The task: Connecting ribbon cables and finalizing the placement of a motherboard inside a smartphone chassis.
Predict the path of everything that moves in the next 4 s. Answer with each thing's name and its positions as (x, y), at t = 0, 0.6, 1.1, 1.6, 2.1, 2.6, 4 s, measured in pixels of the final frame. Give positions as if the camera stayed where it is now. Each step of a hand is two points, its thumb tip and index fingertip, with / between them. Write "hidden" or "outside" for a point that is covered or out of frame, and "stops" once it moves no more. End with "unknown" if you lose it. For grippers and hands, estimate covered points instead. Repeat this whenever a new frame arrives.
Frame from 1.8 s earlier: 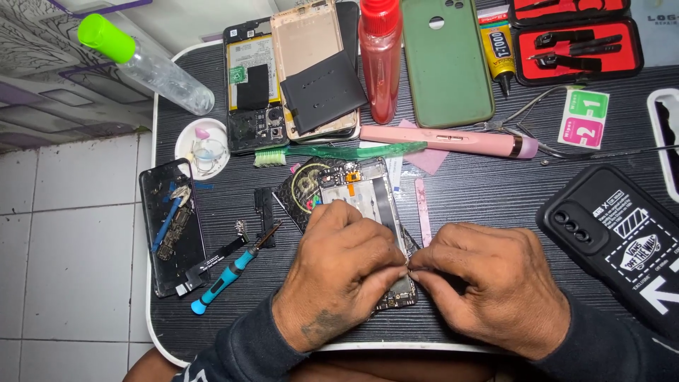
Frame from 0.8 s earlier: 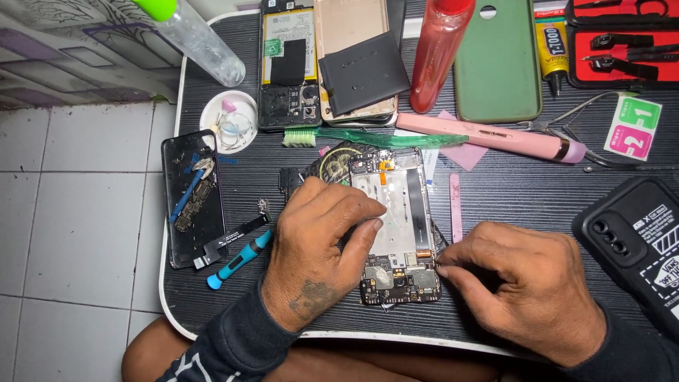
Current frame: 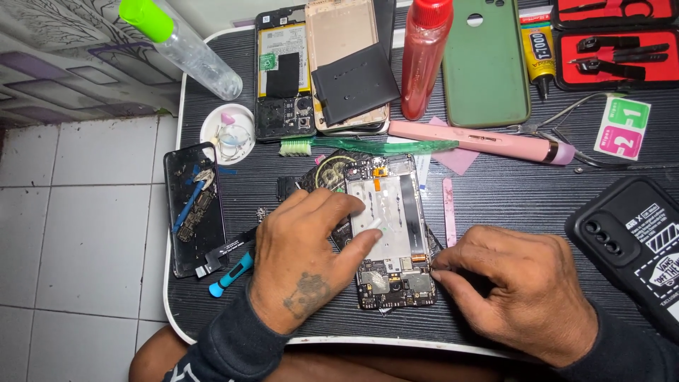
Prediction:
small white plastic pry tool: (373, 224) (398, 223) (412, 237) (417, 251) stops
left hand: (378, 232)/(359, 213) (389, 234)/(392, 226) (416, 244)/(417, 238) (420, 255)/(417, 246) (419, 256)/(416, 245) stops

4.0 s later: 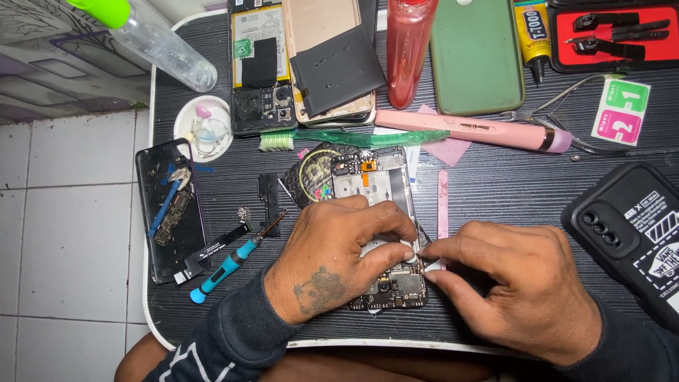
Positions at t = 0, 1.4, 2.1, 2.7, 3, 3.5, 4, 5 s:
right hand: (428, 267)/(427, 255) (425, 263)/(430, 267) (423, 265)/(426, 267) (425, 264)/(425, 270) (425, 262)/(427, 270) (425, 265)/(424, 272) (425, 266)/(430, 268) (424, 267)/(444, 276)

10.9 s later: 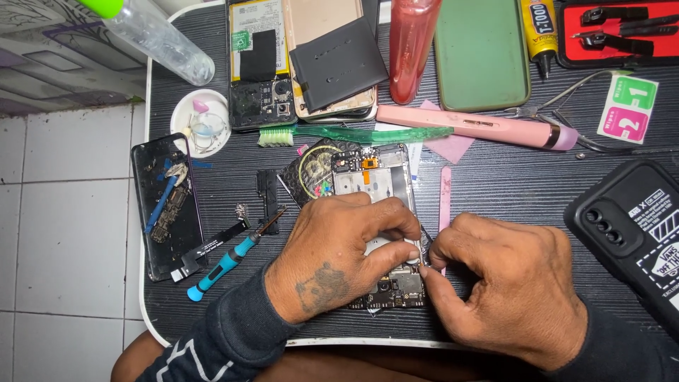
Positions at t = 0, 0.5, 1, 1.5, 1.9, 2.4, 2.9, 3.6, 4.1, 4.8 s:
right hand: (432, 265)/(448, 269) (438, 268)/(448, 269) (433, 275)/(433, 265) (424, 265)/(431, 269) stops

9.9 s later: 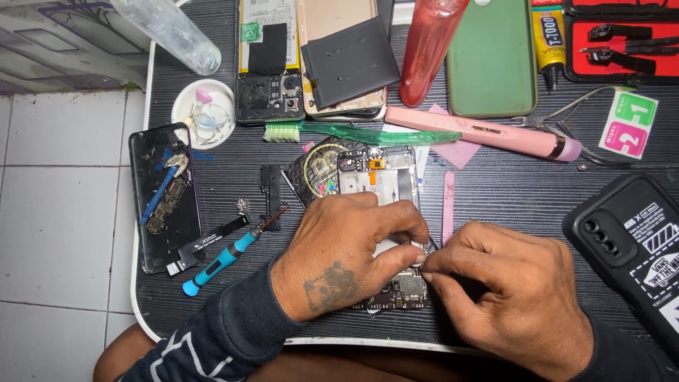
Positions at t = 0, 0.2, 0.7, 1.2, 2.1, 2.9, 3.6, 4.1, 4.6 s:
right hand: (433, 267)/(432, 272) (434, 267)/(435, 272) (438, 269)/(442, 274) (440, 267)/(448, 275) (432, 268)/(438, 273) stops

